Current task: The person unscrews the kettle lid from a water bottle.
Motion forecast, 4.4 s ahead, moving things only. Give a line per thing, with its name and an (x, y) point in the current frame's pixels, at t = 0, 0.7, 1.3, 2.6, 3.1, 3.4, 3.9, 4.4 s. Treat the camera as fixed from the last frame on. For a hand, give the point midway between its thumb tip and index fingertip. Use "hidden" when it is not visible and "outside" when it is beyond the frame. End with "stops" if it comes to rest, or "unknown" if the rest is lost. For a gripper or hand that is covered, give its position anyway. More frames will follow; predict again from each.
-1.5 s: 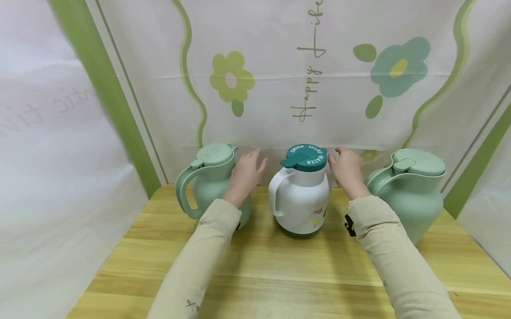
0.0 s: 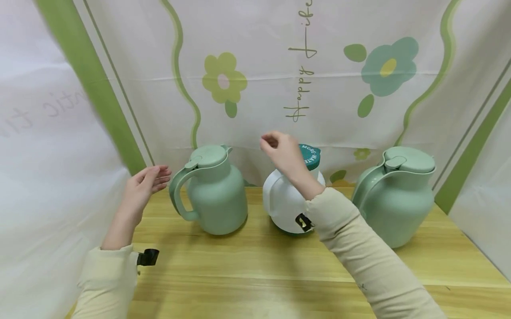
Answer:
left hand: (164, 167) (170, 181) (174, 183) (182, 191) (181, 191) (181, 196) stops
right hand: (261, 139) (228, 156) (219, 156) (216, 157) (214, 156) (212, 156) (206, 161) (204, 163)

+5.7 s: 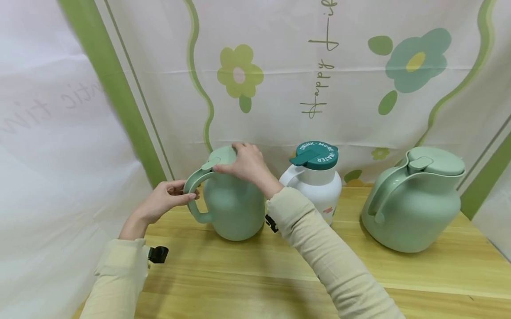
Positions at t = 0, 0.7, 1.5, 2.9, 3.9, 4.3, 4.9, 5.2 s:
right hand: (222, 155) (221, 155) (216, 157) (215, 163) (218, 163) (220, 163) (224, 161) (227, 160)

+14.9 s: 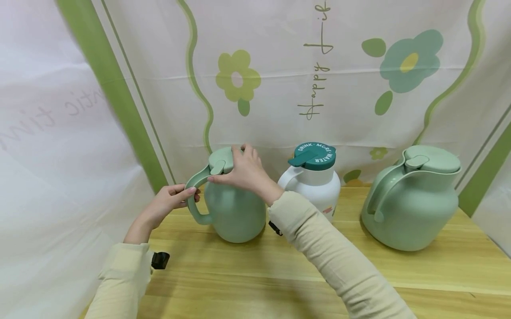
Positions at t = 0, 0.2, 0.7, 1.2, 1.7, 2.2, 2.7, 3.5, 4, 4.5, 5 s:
green and white screw lid: (226, 159) (226, 158) (226, 159) (226, 158) (226, 159) (226, 159) (225, 158) (226, 151) (228, 149) (230, 147) (234, 147)
right hand: (220, 163) (221, 162) (225, 161) (223, 159) (219, 160) (219, 159) (220, 157) (225, 146) (229, 142) (233, 137) (234, 136)

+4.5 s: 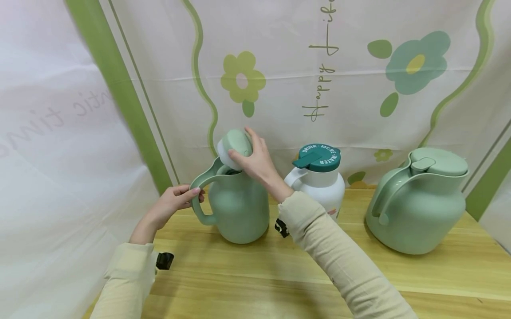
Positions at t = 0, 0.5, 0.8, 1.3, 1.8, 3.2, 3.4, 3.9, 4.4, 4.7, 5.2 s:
green and white screw lid: (235, 148) (238, 148) (240, 148) (243, 148) (250, 146) (262, 157) (262, 160) (261, 171) (265, 179) (265, 188) (269, 204)
right hand: (237, 138) (238, 137) (241, 137) (246, 138) (256, 141) (267, 156) (267, 160) (265, 169) (270, 180) (270, 187) (273, 201)

